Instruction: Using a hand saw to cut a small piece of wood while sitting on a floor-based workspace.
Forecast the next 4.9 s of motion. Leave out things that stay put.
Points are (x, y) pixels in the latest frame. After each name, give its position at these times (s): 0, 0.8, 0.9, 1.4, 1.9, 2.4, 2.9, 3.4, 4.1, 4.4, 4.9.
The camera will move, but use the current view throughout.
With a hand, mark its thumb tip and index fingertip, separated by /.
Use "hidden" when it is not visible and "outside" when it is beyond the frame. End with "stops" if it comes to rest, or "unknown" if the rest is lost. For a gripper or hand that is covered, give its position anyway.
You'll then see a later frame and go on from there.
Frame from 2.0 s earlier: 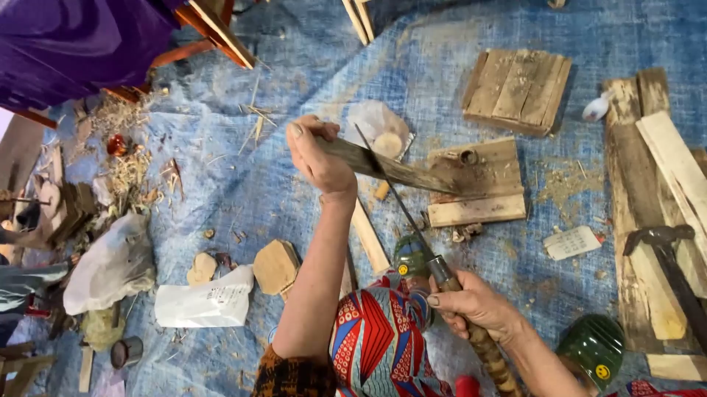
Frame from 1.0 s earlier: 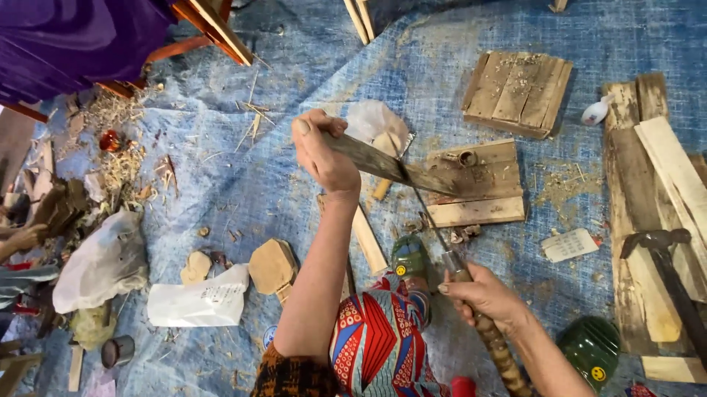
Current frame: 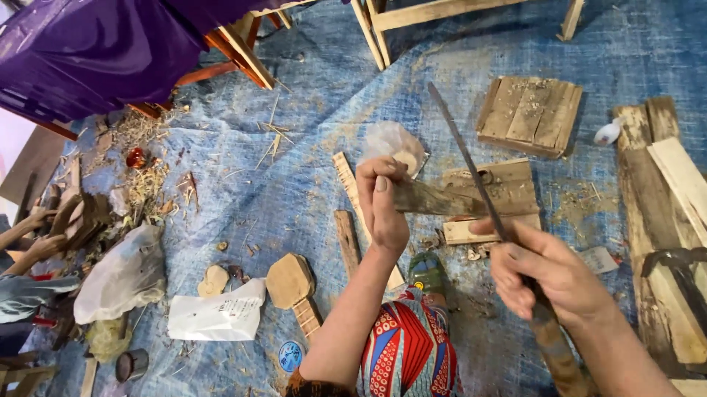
weathered wooden slat: (436, 201) (416, 206) (412, 204) (427, 203) (426, 207) (422, 206) (414, 201) (422, 206) (416, 202) stops
long wooden-handled knife: (514, 254) (463, 259) (463, 259) (448, 263) (443, 274) (440, 273) (456, 263) (452, 275) (438, 269) (450, 268) (442, 273)
left hand: (376, 177)/(394, 175) (390, 183)/(389, 163) (387, 185)/(376, 166) (372, 196)/(372, 179) (369, 197)/(370, 182) (359, 200)/(357, 184) (354, 197)/(357, 181) (364, 206)/(362, 187) stops
right hand: (505, 247)/(475, 226) (435, 262)/(425, 224) (434, 266)/(430, 210) (431, 277)/(424, 270) (427, 289)/(415, 275) (422, 288)/(414, 277) (438, 266)/(436, 261) (429, 286)/(427, 281) (422, 291)/(417, 283) (432, 278)/(426, 272) (428, 294)/(421, 286)

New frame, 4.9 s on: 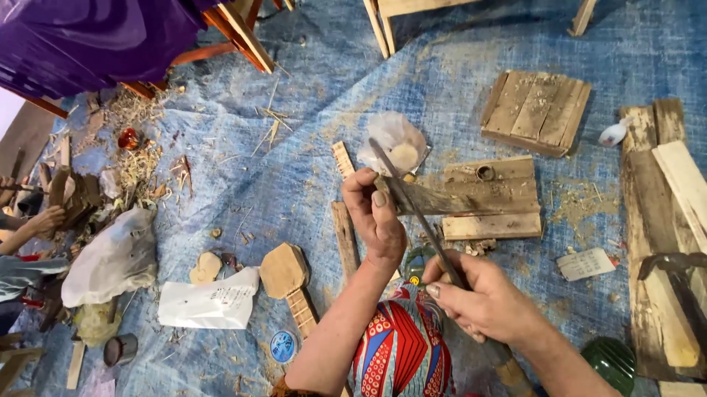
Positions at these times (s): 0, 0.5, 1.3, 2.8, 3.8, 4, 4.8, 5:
long wooden-handled knife: (451, 270) (460, 264) (465, 263) (449, 275) (458, 273) (449, 270) (443, 270) (451, 266)
left hand: (379, 197)/(372, 176) (367, 195)/(367, 177) (357, 190)/(363, 170) (366, 196)/(366, 174) (363, 187)/(367, 171) (363, 188)/(365, 174) (367, 192)/(369, 172) (355, 190)/(361, 172)
right hand: (435, 292)/(428, 282) (442, 269)/(436, 261) (449, 262)/(444, 258) (427, 291)/(428, 288) (438, 277)/(436, 270) (432, 278)/(431, 275) (428, 286)/(429, 283) (431, 269)/(432, 267)

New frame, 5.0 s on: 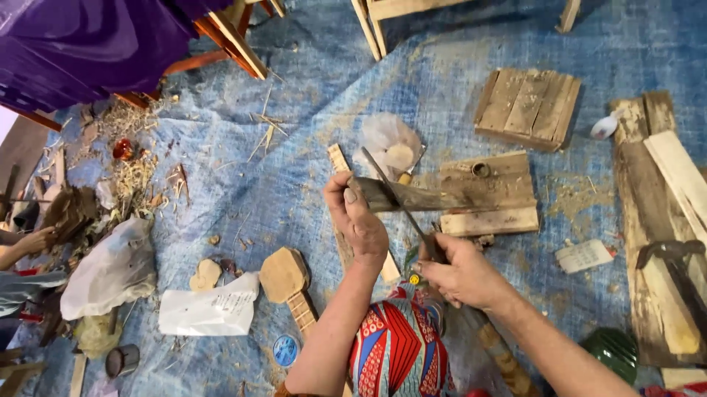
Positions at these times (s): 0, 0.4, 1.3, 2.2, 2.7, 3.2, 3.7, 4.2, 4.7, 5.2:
left hand: (341, 192)/(347, 174) (343, 194)/(349, 177) (366, 202)/(361, 177) (356, 198)/(357, 183) (343, 193)/(348, 178) stops
right hand: (421, 266)/(422, 264) (423, 267)/(422, 263) (425, 291)/(433, 290) (431, 266)/(431, 269) (426, 267)/(427, 267) (424, 267)/(430, 268) (424, 268)/(427, 268) stops

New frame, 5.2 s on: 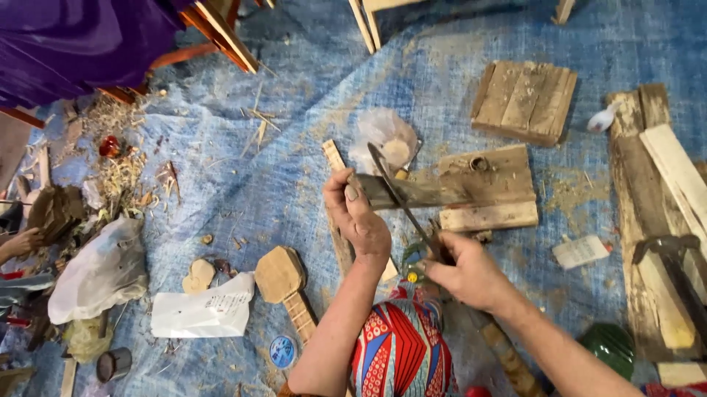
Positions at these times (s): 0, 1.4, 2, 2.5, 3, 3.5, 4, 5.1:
left hand: (342, 191)/(348, 172) (349, 188)/(352, 171) (349, 192)/(352, 176) (356, 197)/(355, 178) (352, 194)/(354, 176) stops
right hand: (425, 270)/(427, 265) (429, 270)/(433, 261) (431, 268)/(431, 261) (430, 296)/(426, 287) (432, 267)/(438, 267) stops

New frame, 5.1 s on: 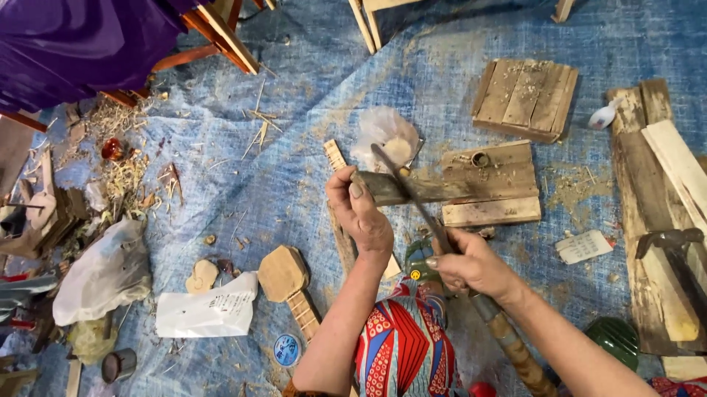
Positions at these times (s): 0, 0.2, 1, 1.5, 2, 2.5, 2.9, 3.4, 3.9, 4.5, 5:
right hand: (434, 262)/(441, 260) (431, 275)/(434, 274) (436, 275)/(443, 284) (432, 259)/(440, 264) (434, 258)/(445, 266) (433, 261)/(440, 260) (432, 267)/(440, 264) (427, 275)/(435, 275) stops

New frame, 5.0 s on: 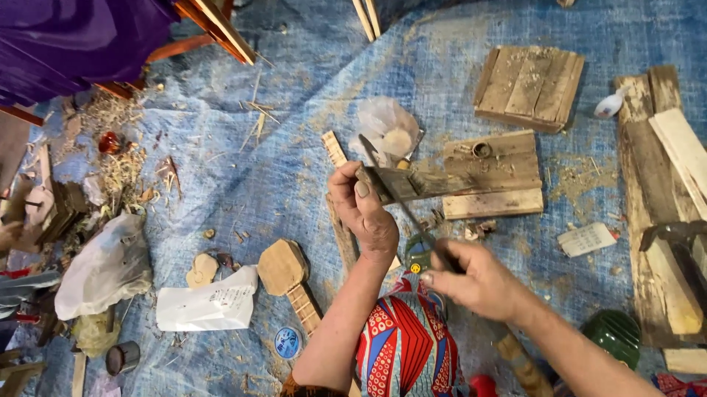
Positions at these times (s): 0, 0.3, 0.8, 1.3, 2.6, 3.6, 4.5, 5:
long wooden-handled knife: (445, 261) (456, 251) (456, 253) (454, 251) (459, 252) (458, 251) (455, 251) (446, 259)
right hand: (428, 275)/(433, 277) (437, 256)/(445, 262) (435, 260)/(445, 268) (436, 260)/(447, 267) (442, 257)/(450, 266) (444, 258)/(450, 264) (441, 266)/(446, 271) (433, 274)/(441, 280)

